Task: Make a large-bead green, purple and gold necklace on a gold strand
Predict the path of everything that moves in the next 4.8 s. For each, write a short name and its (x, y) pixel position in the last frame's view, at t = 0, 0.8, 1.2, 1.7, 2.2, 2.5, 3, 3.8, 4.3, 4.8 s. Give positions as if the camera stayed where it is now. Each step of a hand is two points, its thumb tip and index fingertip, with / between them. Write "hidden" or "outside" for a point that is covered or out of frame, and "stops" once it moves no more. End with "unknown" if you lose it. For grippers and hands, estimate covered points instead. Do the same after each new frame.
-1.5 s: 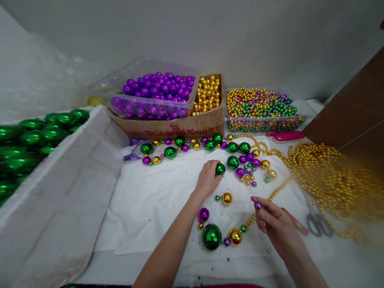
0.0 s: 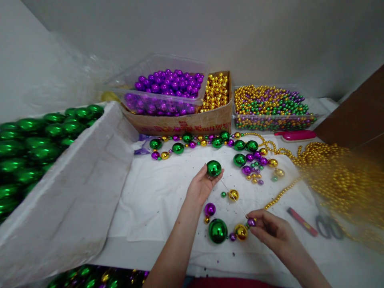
long beading needle: (234, 199) (240, 201) (238, 198) (235, 195) (236, 181) (237, 178) (237, 179) (243, 184) (239, 186) (232, 179)
small purple bead: (252, 222) (250, 218) (251, 218) (251, 218) (246, 196) (249, 200) (254, 208) (245, 206) stops
large green bead: (214, 169) (222, 179) (217, 179) (200, 171) (212, 170) (220, 169) (218, 171) (218, 176) stops
left hand: (207, 165)/(211, 165) (222, 183)/(220, 163) (219, 182)/(219, 167) (196, 169)/(199, 167) (208, 172)/(219, 161) (213, 167)/(222, 161) (210, 167)/(220, 165) (209, 171)/(222, 172) stops
right hand: (250, 227)/(247, 222) (250, 222)/(248, 214) unknown

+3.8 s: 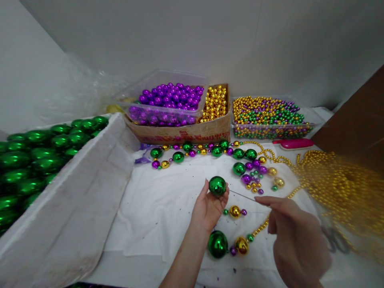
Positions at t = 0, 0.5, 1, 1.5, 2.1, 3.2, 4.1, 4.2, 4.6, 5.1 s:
long beading needle: (242, 195) (238, 197) (230, 190) (226, 180) (222, 169) (304, 91) (278, 191) (267, 184) (248, 199) (249, 199)
large green bead: (217, 186) (218, 188) (219, 188) (221, 186) (230, 183) (251, 211) (230, 224) stops
left hand: (209, 181)/(221, 182) (210, 181)/(220, 183) (210, 181)/(222, 184) (212, 180)/(220, 182) (217, 161)/(226, 158) (262, 219)/(264, 202) (258, 192)/(258, 191) (253, 186)/(253, 184) (231, 176)/(233, 173) (232, 177)/(233, 174)
right hand: (279, 209)/(259, 203) (264, 215)/(248, 204) (243, 206)/(229, 196) (234, 194)/(225, 191) (234, 181)/(229, 172) (291, 157)/(289, 162) (286, 207)/(281, 210) (282, 209)/(275, 208) (270, 221)/(262, 219) (271, 223)/(263, 220)

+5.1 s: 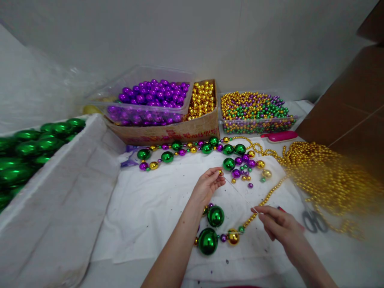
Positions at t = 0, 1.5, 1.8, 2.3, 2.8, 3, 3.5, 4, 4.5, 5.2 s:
long beading needle: (238, 193) (242, 198) (243, 186) (244, 173) (225, 196) (226, 196) (226, 196) (227, 197) (223, 198) (227, 192)
small gold bead: (220, 172) (253, 208) (257, 204) (254, 180) (241, 211) (241, 212) (239, 209) (239, 208) (231, 208) (235, 201)
medium purple bead: (236, 173) (219, 174) (205, 169) (198, 174) (201, 175) (203, 176) (210, 179) stops
left hand: (221, 173)/(222, 170) (217, 174)/(219, 173) (202, 170)/(204, 168) (195, 175)/(198, 171) (199, 177)/(201, 174) (200, 178)/(203, 174) (207, 181)/(209, 174) (210, 182)/(212, 176) (206, 180)/(210, 175) (203, 180)/(210, 174)
right hand: (258, 214)/(251, 212) (259, 214)/(256, 217) (263, 210)/(261, 210) (260, 188)/(259, 187) (247, 216)/(245, 221) (247, 217)/(245, 221) (245, 214)/(243, 219) (244, 213)/(241, 217) (238, 217)/(233, 207) (240, 206)/(236, 203)

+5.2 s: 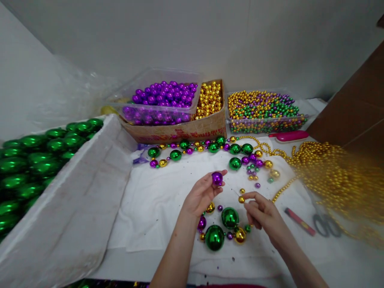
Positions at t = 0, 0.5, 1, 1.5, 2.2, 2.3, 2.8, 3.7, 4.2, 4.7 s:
long beading needle: (233, 190) (232, 184) (228, 184) (233, 181) (226, 186) (225, 185) (223, 183) (218, 171) (228, 159) (307, 131)
large green bead: (230, 218) (230, 218) (230, 218) (230, 218) (230, 218) (230, 218) (230, 218) (230, 218) (230, 218) (232, 208)
small gold bead: (242, 199) (241, 195) (240, 191) (240, 205) stops
medium purple bead: (217, 178) (218, 174) (209, 174) (212, 180) (214, 181) (214, 181) (213, 181) (225, 175) (246, 202) (246, 202)
left hand: (211, 177)/(217, 172) (217, 175)/(222, 167) (204, 173)/(211, 171) (207, 178)/(214, 178) (209, 179)/(217, 179) (209, 179)/(217, 179) (209, 178)/(217, 179) (215, 169)/(222, 167) (237, 165)/(247, 161) (236, 220)/(240, 198)
right hand: (247, 204)/(242, 202) (242, 195)/(239, 196) (242, 193)/(239, 192) (264, 190)/(257, 184) (240, 201)/(228, 192) (235, 199)/(225, 190) (233, 197)/(223, 191) (238, 186)/(233, 177) (248, 181)/(245, 184) (294, 172)/(291, 172)

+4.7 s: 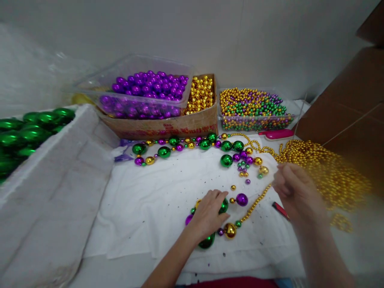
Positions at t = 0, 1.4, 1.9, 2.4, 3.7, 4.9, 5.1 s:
long beading needle: (296, 128) (259, 178) (265, 178) (262, 181) (236, 191) (250, 174) (254, 172)
large green bead: (223, 206) (215, 200) stops
small green bead: hidden hidden hidden hidden (220, 166) (250, 201) (250, 201)
left hand: (227, 216)/(231, 195) (230, 182)/(232, 184) (240, 169)/(245, 170) (240, 168)/(244, 166) (218, 169)/(217, 165) (241, 167)/(244, 170) (238, 169)/(241, 167)
right hand: (283, 168)/(280, 169) (270, 197)/(267, 200) (272, 197)/(267, 196) (270, 199)/(265, 199) (256, 210)/(249, 215) (256, 186)/(254, 189) (268, 181)/(265, 182)

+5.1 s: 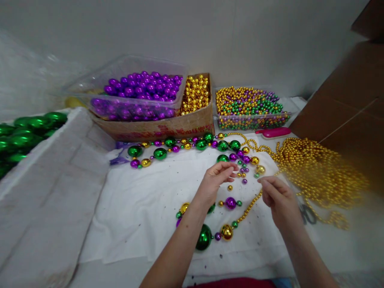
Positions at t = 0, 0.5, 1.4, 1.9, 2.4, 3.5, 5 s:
long beading needle: (250, 173) (274, 180) (244, 186) (235, 188) (234, 190) (223, 188) hidden
medium gold bead: (260, 170) (260, 170) (220, 169) (211, 170) (205, 169) (194, 174) (205, 179)
left hand: (233, 170)/(237, 168) (254, 172)/(259, 173) (216, 166)/(222, 165) (207, 168)/(212, 167) (202, 168)/(204, 165) (189, 170)/(197, 171) (199, 178)/(205, 171)
right hand: (264, 182)/(261, 183) (278, 197)/(276, 196) (260, 201)/(254, 201) (258, 210)/(251, 205) (259, 207)/(253, 203) (252, 209)/(246, 205) unknown

